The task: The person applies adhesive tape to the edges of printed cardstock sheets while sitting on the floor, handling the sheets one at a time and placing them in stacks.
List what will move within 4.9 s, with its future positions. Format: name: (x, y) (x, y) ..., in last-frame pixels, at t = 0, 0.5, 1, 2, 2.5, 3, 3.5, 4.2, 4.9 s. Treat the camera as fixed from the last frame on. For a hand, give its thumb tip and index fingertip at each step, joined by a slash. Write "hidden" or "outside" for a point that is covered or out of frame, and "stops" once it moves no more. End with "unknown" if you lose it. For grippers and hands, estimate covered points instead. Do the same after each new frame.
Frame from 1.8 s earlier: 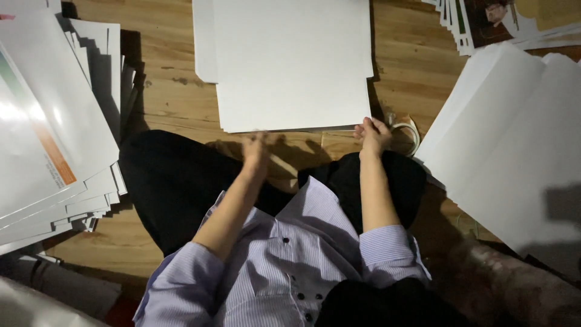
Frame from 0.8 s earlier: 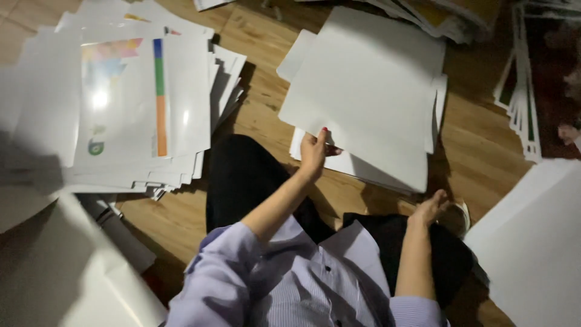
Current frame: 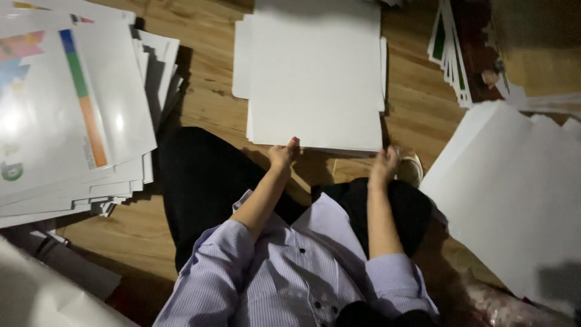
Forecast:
printed white cardstock sheet: (313, 73) (310, 90) (307, 86) (308, 75) (307, 74) (305, 69) (338, 51) (42, 102) (136, 114)
left hand: (296, 137)/(294, 147) (300, 144)/(293, 142) (297, 149)/(293, 146) (271, 111)/(264, 117) (263, 107)/(262, 115) (274, 121)/(264, 107) (262, 121)/(242, 124) (64, 167)/(46, 155) (212, 103)/(196, 115)
right hand: (380, 150)/(386, 146) (310, 153)/(311, 133) (315, 143)/(316, 135) (304, 148)/(308, 133) (311, 145)/(314, 123) (318, 133)/(311, 122) (433, 91)/(428, 80) (343, 93)/(348, 75) (362, 158)/(374, 155)

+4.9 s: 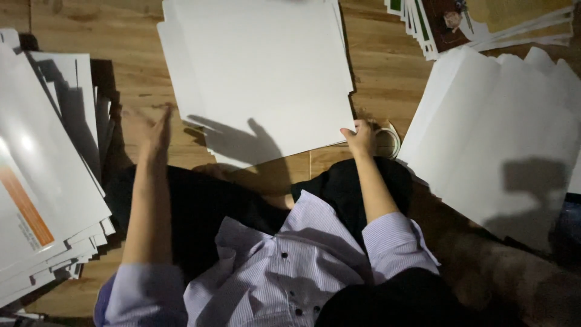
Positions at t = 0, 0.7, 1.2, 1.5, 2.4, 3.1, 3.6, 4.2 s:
roll of white tape: (386, 142) (386, 142) (374, 120) (317, 123) (266, 150) (262, 153) (264, 155) (344, 126)
left hand: (156, 111)/(143, 126) (224, 104)/(187, 99) (249, 151)/(236, 121) (269, 139)/(269, 127) (263, 174)/(247, 163) (265, 176)/(249, 169) (250, 157)/(239, 136) (242, 149)/(237, 131)
right hand: (342, 129)/(354, 123) (375, 112)/(376, 106) (383, 114)/(384, 106) (315, 114)/(311, 107) (246, 136)/(249, 134) (242, 138)/(246, 137) (240, 133)/(241, 136) (325, 119)/(329, 118)

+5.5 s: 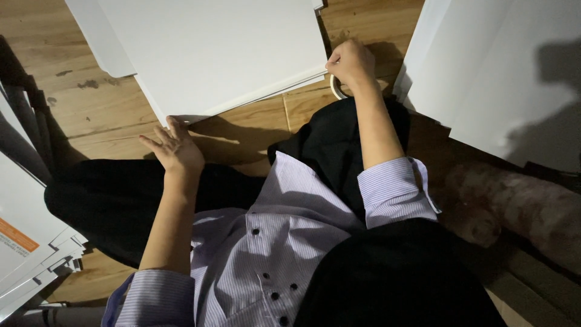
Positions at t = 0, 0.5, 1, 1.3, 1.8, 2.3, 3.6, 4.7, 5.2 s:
roll of white tape: (343, 84) (343, 84) (359, 85) (362, 85) (361, 88) (355, 69) (314, 91) (153, 149) (219, 122)
printed white cardstock sheet: (213, 45) (213, 45) (213, 45) (213, 45) (213, 45) (213, 45) (187, 26) (101, 53) (115, 51)
left hand: (189, 149)/(176, 120) (189, 150)/(177, 121) (285, 127)/(282, 93) (254, 132)/(215, 108) (286, 105)/(286, 76) (314, 97)/(315, 75) (142, 114)/(140, 124) (176, 115)/(163, 114) (98, 161)/(119, 132)
right hand: (329, 65)/(329, 69) (328, 64)/(328, 70) (325, 69)/(329, 68) (324, 70)/(327, 70) (323, 73)/(322, 74) (318, 83)/(315, 79) (280, 90)/(297, 84) (138, 142)/(141, 138) unknown

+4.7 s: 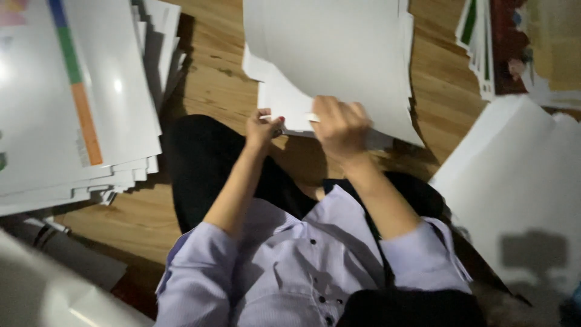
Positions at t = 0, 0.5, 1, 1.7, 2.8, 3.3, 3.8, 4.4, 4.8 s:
roll of white tape: (320, 119) (341, 130) (355, 138) (323, 142) (298, 137) (300, 135) (349, 134) (411, 132) (428, 142)
printed white cardstock sheet: (331, 55) (305, 60) (91, 67) (134, 109) stops
left hand: (283, 117)/(272, 112) (250, 113)/(266, 104) (35, 111)/(46, 93) (285, 120)/(290, 102) (285, 135)/(278, 122) (285, 134)/(280, 119) (285, 138)/(282, 123) (294, 144)/(286, 125) (291, 140)/(288, 123)

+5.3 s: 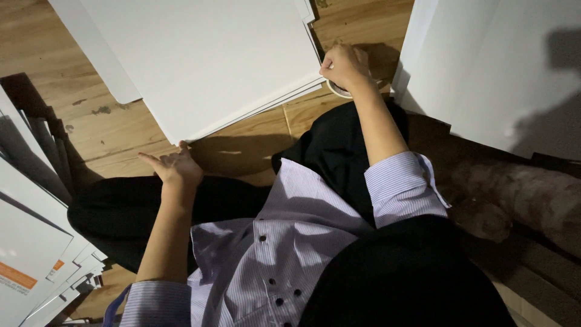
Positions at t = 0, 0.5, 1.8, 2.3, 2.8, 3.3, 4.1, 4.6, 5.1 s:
roll of white tape: (342, 84) (342, 87) (336, 89) (341, 88) (338, 79) (348, 78) (319, 113) (280, 111) (198, 235)
printed white cardstock sheet: (204, 55) (204, 55) (204, 55) (204, 55) (204, 55) (204, 55) (193, 40) (157, 38) (53, 90)
left hand: (188, 161)/(181, 145) (190, 162)/(182, 145) (221, 140)/(173, 142) (300, 111)/(297, 82) (303, 106)/(300, 78) (300, 106)/(302, 80) (176, 119)/(159, 126) (135, 116)/(136, 125) (82, 185)/(120, 163)
right hand: (323, 68)/(324, 74) (321, 69)/(323, 75) (312, 73)/(315, 73) (310, 72)/(311, 75) (303, 78)/(297, 74) (314, 82)/(312, 81) (271, 105)/(298, 71) (244, 127)/(260, 81) (199, 192)/(198, 201)

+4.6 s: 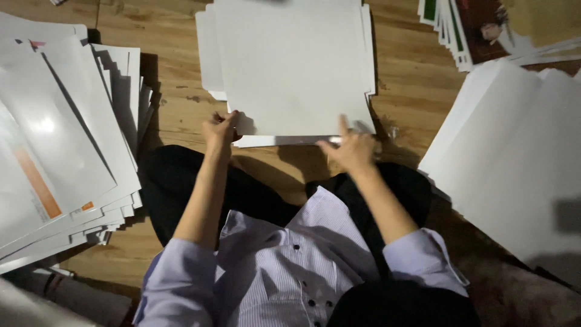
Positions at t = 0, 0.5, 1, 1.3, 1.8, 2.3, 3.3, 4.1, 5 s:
roll of white tape: (350, 143) (308, 180) (307, 136) (308, 164) (272, 170) (275, 177) hidden (400, 164) (393, 169)
printed white cardstock sheet: (292, 65) (253, 66) (2, 142) (56, 166) (139, 200) stops
left hand: (237, 111)/(232, 118) (197, 137)/(221, 136) (59, 194)/(36, 179) (60, 249)/(48, 239) (62, 218)/(32, 258) (208, 162)/(208, 166) (254, 131)/(251, 131) (253, 167)/(244, 162) (250, 170)/(243, 162)
right hand: (318, 145)/(343, 117) (330, 147)/(331, 150) (315, 103)/(312, 104) (299, 150)/(299, 152) (257, 152)/(258, 153) (262, 157)/(264, 158) (261, 151)/(265, 148) (385, 152)/(386, 155) (386, 152)/(385, 155)

